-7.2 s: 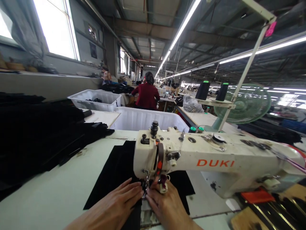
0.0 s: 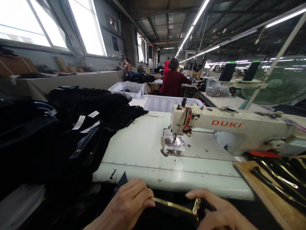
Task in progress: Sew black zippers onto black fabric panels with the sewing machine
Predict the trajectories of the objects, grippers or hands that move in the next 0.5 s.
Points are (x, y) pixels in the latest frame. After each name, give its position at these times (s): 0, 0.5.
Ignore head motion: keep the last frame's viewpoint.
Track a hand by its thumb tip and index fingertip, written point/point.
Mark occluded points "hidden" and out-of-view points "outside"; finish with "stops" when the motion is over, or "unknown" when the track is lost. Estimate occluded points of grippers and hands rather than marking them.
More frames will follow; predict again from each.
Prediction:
black fabric panel with gold zipper: (167, 214) (160, 215)
left hand: (154, 199)/(156, 204) (149, 202)/(148, 207)

